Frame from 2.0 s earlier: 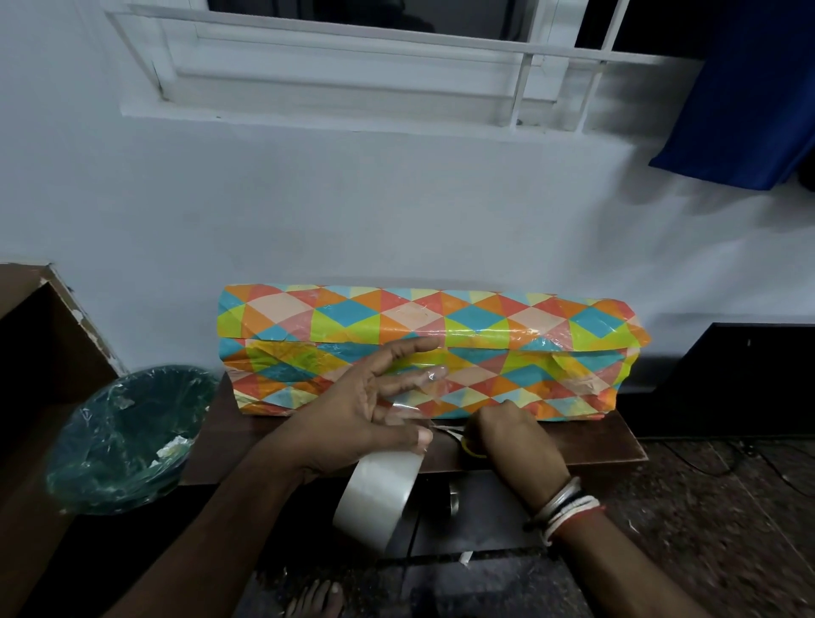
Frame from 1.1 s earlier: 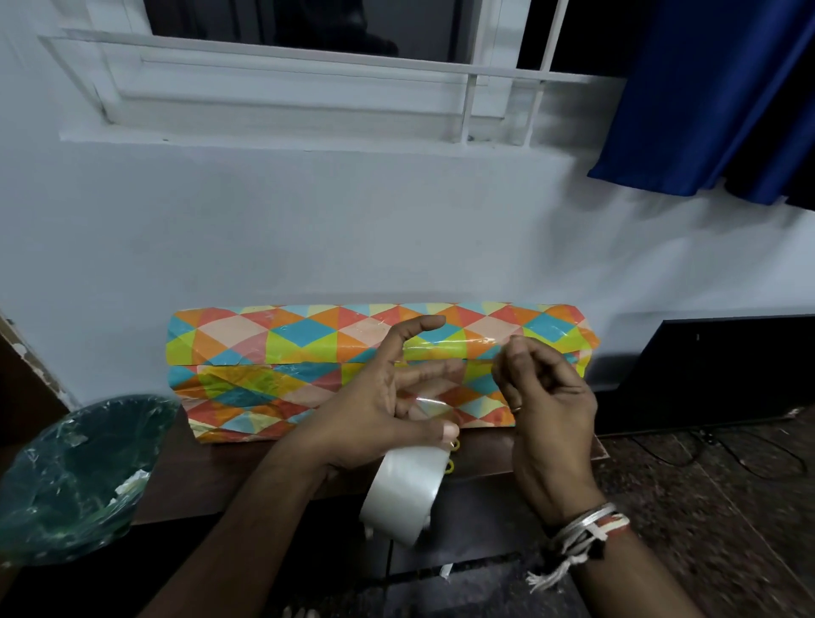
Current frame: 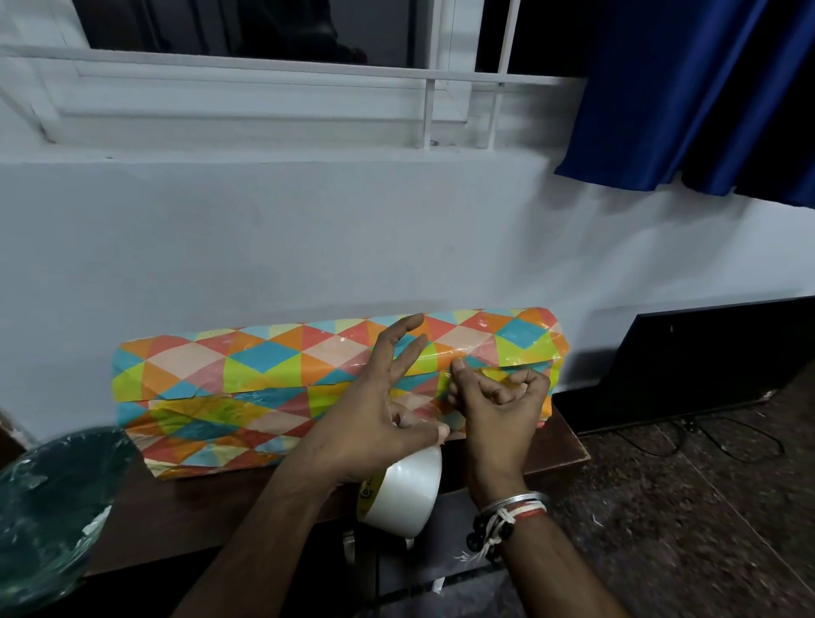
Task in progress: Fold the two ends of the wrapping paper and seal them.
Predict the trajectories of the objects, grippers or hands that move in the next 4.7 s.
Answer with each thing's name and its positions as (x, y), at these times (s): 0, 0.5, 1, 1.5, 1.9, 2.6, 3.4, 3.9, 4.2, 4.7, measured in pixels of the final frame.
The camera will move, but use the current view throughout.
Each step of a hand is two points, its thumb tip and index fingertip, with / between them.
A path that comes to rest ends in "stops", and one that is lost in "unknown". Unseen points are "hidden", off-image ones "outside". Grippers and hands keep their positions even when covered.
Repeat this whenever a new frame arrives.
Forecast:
roll of clear tape: (401, 491) (398, 492) (398, 492) (393, 507) (368, 534) (361, 553) (334, 550) (320, 554) (319, 553) (327, 566)
yellow-handled scissors: (398, 480) (398, 480) (398, 480) (398, 480) (398, 480) (398, 480) (403, 470) (410, 497) (428, 498) (420, 514)
left hand: (442, 433)/(429, 321) (439, 435)/(424, 322) (437, 432)/(421, 322) (427, 436)/(400, 330) (404, 469)/(381, 373) (398, 481)/(367, 395) (356, 463)/(343, 419) (359, 463)/(374, 420) (369, 481)/(381, 420) (380, 498)/(397, 433)
right hand: (460, 364)/(507, 377) (465, 378)/(499, 378) (449, 387)/(493, 363) (417, 392)/(405, 386) (387, 431)/(384, 437) (388, 413)/(387, 412) (414, 465)/(422, 455) (413, 502)/(424, 489) (418, 507)/(419, 514) (416, 531)/(410, 532)

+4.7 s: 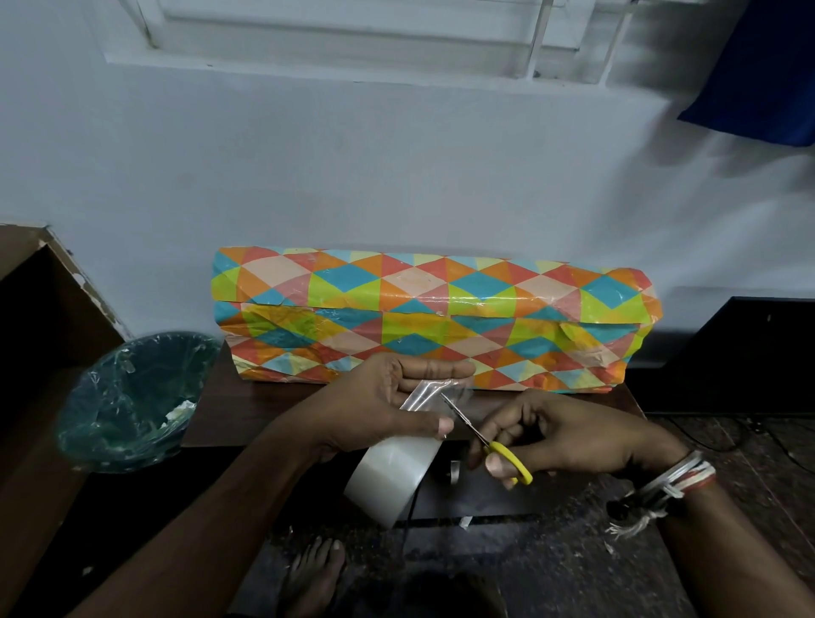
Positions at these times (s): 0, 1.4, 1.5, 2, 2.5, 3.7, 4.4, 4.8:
roll of clear tape: (392, 478) (391, 478) (390, 477) (387, 481) (367, 463) (326, 458) (331, 415) (329, 417)
yellow-handled scissors: (492, 447) (474, 434) (473, 433) (464, 429) (475, 424) (472, 416) stops
left hand: (447, 428)/(468, 371) (443, 427)/(468, 368) (442, 426)/(467, 368) (444, 431)/(472, 370) (414, 414)/(427, 334) (367, 400)/(368, 294) (373, 365)/(368, 273) (373, 367)/(366, 281)
right hand: (482, 462)/(472, 464) (467, 450)/(450, 443) (466, 449)/(448, 441) (459, 451)/(443, 445) (479, 426)/(486, 418) (445, 308)/(441, 303) (411, 321)/(408, 323) (407, 320)/(404, 325)

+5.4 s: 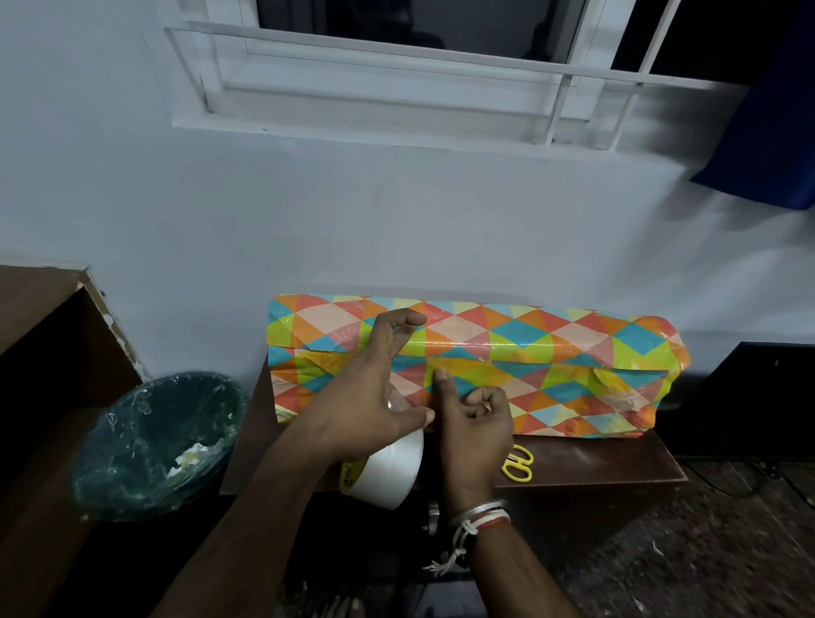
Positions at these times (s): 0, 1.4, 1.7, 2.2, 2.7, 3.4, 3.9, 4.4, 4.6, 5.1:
roll of clear tape: (383, 469) (454, 489) (460, 493) (490, 486) (489, 456) (484, 464) (486, 475) (487, 479) (487, 481) (485, 487)
left hand: (425, 412)/(424, 331) (484, 426)/(453, 350) (493, 440)/(468, 363) (503, 456)/(481, 384) (510, 464)/(488, 396) (510, 437)/(493, 407) (511, 426)/(488, 396) (508, 439)/(484, 383) (505, 431)/(483, 377) (502, 430)/(481, 375)
right hand: (446, 370)/(465, 408) (472, 411)/(457, 405) (479, 418)/(478, 423) (497, 402)/(493, 406) (510, 396)/(507, 400) (516, 386)/(511, 387) stops

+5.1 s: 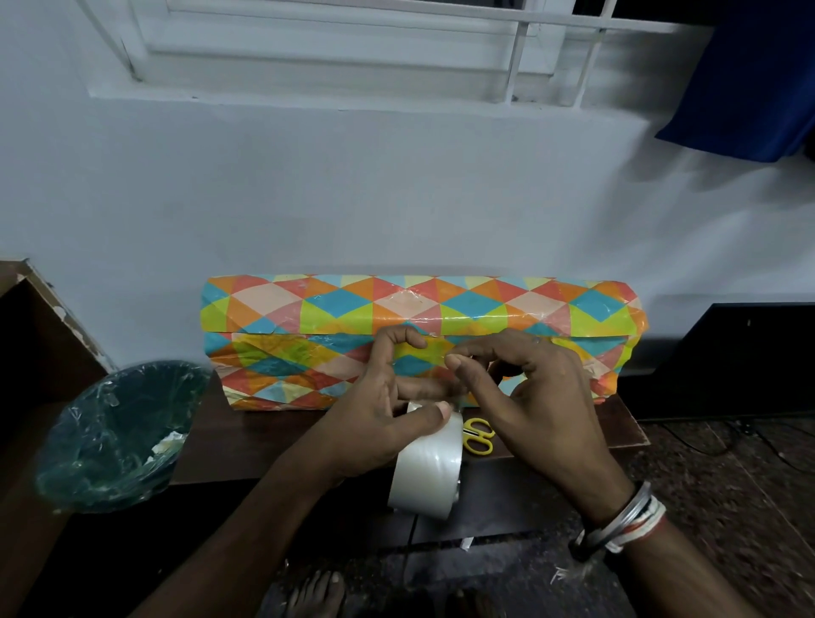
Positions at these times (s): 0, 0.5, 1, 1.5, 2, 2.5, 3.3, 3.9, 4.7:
roll of clear tape: (427, 465) (427, 479) (402, 480) (398, 481) (386, 484) (390, 499) (390, 505) (390, 508) (371, 496)
yellow-handled scissors: (475, 436) (475, 436) (475, 436) (466, 438) (489, 450) (491, 466) (492, 468) (487, 464) (463, 440)
left hand: (445, 406)/(424, 350) (446, 414)/(424, 331) (421, 390)/(423, 375) (434, 408)/(448, 372) (428, 425)/(442, 377) (433, 441)/(453, 392) (438, 449)/(459, 398) (440, 454)/(461, 400) (415, 443)/(420, 370)
right hand: (457, 358)/(454, 360) (448, 367)/(449, 368) (471, 420)/(479, 408) (471, 436)/(474, 416) (479, 468)/(480, 461) (482, 478)/(473, 488) (487, 480)/(474, 488) (481, 474)/(467, 483) (473, 436)/(469, 433)

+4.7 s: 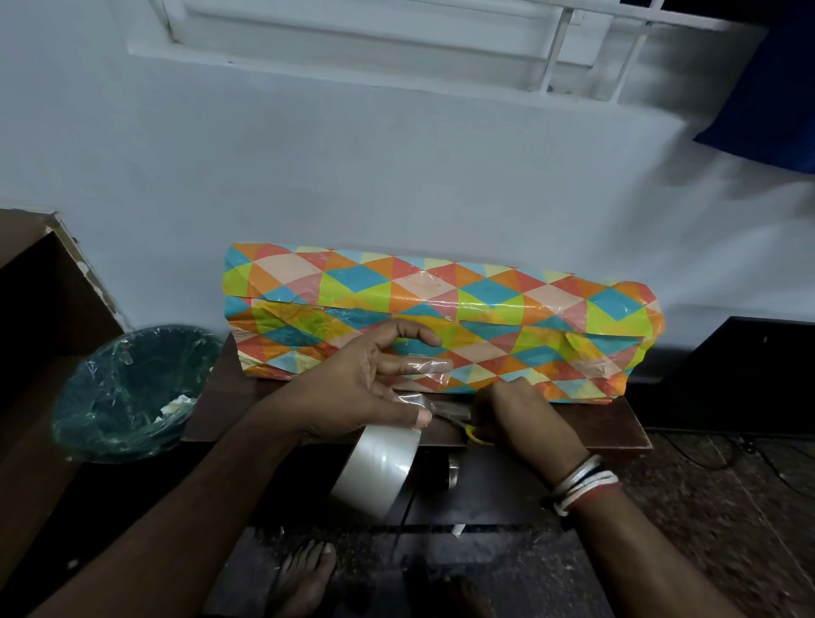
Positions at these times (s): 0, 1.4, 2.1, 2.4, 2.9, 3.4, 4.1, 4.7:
roll of clear tape: (377, 469) (376, 474) (403, 455) (454, 455) (475, 444) (471, 449) (420, 450) (389, 452)
left hand: (423, 422)/(433, 352) (421, 426)/(428, 321) (459, 412)/(453, 276) (507, 412)/(501, 285) (528, 404)/(518, 281) (524, 413)/(518, 285) (476, 409)/(468, 281) (446, 408)/(438, 280)
right hand: (477, 425)/(474, 421) (503, 322)/(498, 310) (525, 335)/(548, 327) (564, 338)/(576, 321) (561, 338)/(564, 324) (560, 346)/(560, 335) (543, 341)/(529, 370) (460, 349)/(452, 332)

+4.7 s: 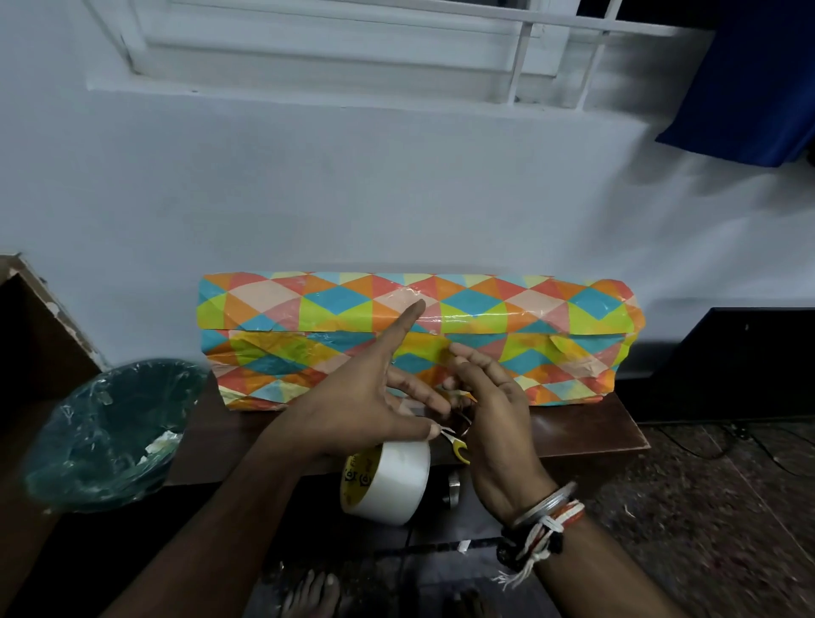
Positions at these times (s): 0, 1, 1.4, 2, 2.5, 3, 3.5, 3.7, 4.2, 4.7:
roll of clear tape: (386, 480) (253, 479) (240, 467) (254, 470) (254, 470) (257, 468) (270, 466) (271, 465) (274, 464) (278, 468)
left hand: (441, 428)/(423, 297) (302, 414)/(263, 281) (290, 403)/(255, 275) (312, 411)/(292, 279) (311, 413)/(296, 282) (316, 410)/(297, 280) (327, 410)/(314, 284) (328, 410)/(315, 282) (332, 411)/(324, 283) (337, 413)/(325, 285)
right hand: (451, 364)/(441, 348) (312, 350)/(301, 325) (317, 352)/(302, 328) (336, 358)/(323, 339) (334, 353)/(317, 332) (344, 350)/(335, 330) (345, 358)/(336, 330) (348, 360)/(336, 341) (348, 348)/(382, 333) (364, 342)/(403, 336)

